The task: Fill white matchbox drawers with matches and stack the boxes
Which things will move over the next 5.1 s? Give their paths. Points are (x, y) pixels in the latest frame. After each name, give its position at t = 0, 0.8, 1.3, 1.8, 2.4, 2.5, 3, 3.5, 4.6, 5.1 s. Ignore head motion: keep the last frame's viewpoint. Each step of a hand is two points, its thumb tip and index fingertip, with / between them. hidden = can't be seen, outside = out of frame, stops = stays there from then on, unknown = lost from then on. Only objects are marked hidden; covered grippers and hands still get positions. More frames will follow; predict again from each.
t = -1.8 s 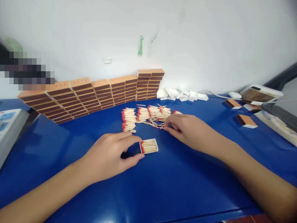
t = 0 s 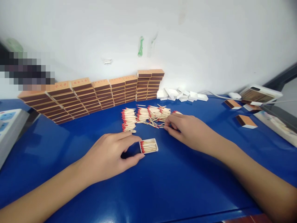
red-tipped match: (162, 127) (151, 140) hidden hidden hidden hidden hidden hidden hidden hidden
right hand: (169, 127)/(170, 130) (158, 138)/(158, 141) (164, 129)/(162, 131) (168, 124)/(169, 128) (164, 126)/(169, 127) (167, 126)/(171, 129) (170, 127)/(174, 132) (168, 126)/(170, 128) (156, 125)/(159, 126) (158, 127)/(162, 129)

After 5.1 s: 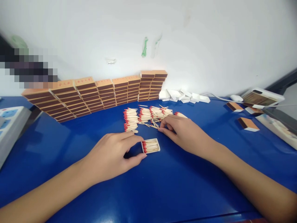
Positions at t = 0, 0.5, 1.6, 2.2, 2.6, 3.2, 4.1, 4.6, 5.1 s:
red-tipped match: hidden hidden hidden (155, 121) (158, 134) (156, 135) (156, 133) (150, 141) hidden
left hand: (143, 151)/(144, 142) (142, 151)/(143, 142) (144, 158)/(147, 147) (145, 158)/(146, 147) (144, 157)/(146, 146) (144, 156)/(146, 145) (143, 154)/(144, 144) (142, 150)/(144, 142) (143, 154)/(144, 144)
right hand: (161, 128)/(164, 130) (167, 128)/(169, 132) (161, 130)/(165, 133) (156, 122)/(160, 126) (160, 128)/(164, 133) (162, 134)/(164, 135) (165, 132)/(165, 135) (160, 143)/(159, 145) (158, 132)/(157, 130)

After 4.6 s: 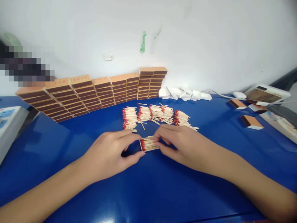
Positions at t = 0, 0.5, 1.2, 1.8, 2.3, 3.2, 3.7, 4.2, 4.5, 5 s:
white matchbox drawer with matches: (149, 144) (151, 147) (152, 150) (152, 151) (152, 150) (149, 144) (151, 149) stops
red-tipped match: (153, 136) (153, 136) (154, 135) (154, 135) (152, 133) (149, 141) hidden hidden hidden hidden
red-tipped match: hidden hidden hidden hidden (153, 129) (153, 129) (151, 130) (151, 122) stops
left hand: (141, 150)/(143, 142) (142, 154)/(144, 144) (143, 156)/(145, 145) (143, 157)/(145, 146) (143, 157)/(145, 146) (141, 149)/(143, 141) (143, 156)/(145, 145) stops
right hand: (160, 143)/(159, 145) (158, 132)/(157, 130) (161, 124)/(160, 125) (163, 126)/(163, 129) (155, 136)/(159, 136) (156, 142)/(156, 145) (157, 129)/(155, 130) (156, 123)/(158, 125) stops

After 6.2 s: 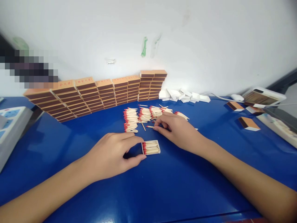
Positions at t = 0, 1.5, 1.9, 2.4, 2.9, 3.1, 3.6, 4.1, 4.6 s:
white matchbox drawer with matches: (151, 147) (147, 140) (146, 141) (147, 141) (145, 140) (145, 141) (145, 140) (142, 134) (139, 124)
orange matchbox sleeve: (160, 72) (160, 72) (160, 72) (160, 72) (160, 72) (160, 72) (160, 72) (161, 70) (157, 117)
red-tipped match: (151, 127) (147, 140) hidden hidden hidden hidden hidden hidden hidden
left hand: (142, 153)/(144, 143) (139, 146)/(141, 138) (138, 146)/(141, 138) (138, 147)/(141, 137) (136, 146)/(139, 136) (137, 150)/(140, 136) (138, 147)/(139, 136) (134, 142)/(135, 131) (133, 132)/(131, 121)
right hand: (156, 127)/(157, 129) (157, 141)/(156, 143) (158, 142)/(151, 146) (160, 138)/(154, 141) (165, 127)/(160, 129) (164, 127)/(160, 129) (172, 86)/(175, 94) (162, 65)/(168, 70) (163, 108)/(168, 123)

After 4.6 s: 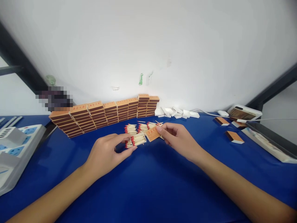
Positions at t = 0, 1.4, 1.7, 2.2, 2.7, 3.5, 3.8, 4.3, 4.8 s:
orange matchbox sleeve: (153, 133) (150, 140) (144, 144) (141, 153) (137, 141) (108, 103) stops
left hand: (133, 146)/(132, 137) (139, 150)/(136, 138) (141, 154)/(137, 141) (143, 170)/(131, 158) (133, 149)/(133, 138) (109, 122)/(108, 122) (111, 122)/(110, 120) (115, 128)/(116, 129) (122, 133)/(122, 134)
right hand: (155, 128)/(161, 138) (154, 135)/(157, 140) (150, 149)/(142, 134) (146, 162)/(139, 139) (140, 148)/(137, 135) (109, 107)/(109, 101) (109, 108)/(111, 103) (143, 114)/(141, 117) (179, 114)/(177, 117)

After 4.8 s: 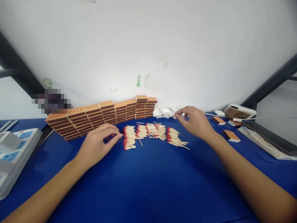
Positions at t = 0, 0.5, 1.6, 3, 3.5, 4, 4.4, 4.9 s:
white matchbox drawer: hidden (165, 112) (145, 161) (143, 157) (143, 156) (142, 153) (143, 156) (146, 157)
red-tipped match: hidden hidden hidden (151, 140) (151, 141) (142, 152) (143, 160) hidden
left hand: (121, 135)/(121, 137) (123, 136)/(124, 136) (138, 170)/(139, 154) (137, 163)/(137, 153) (137, 162)/(136, 153) (137, 159)/(135, 151) (138, 161)/(137, 153) (140, 164)/(139, 154)
right hand: (176, 115)/(175, 117) (165, 114)/(165, 110) (155, 153)/(148, 156) (155, 139)/(156, 142) (154, 139)/(155, 142) (146, 149)/(147, 152) (147, 151)/(146, 154) (153, 145)/(153, 148)

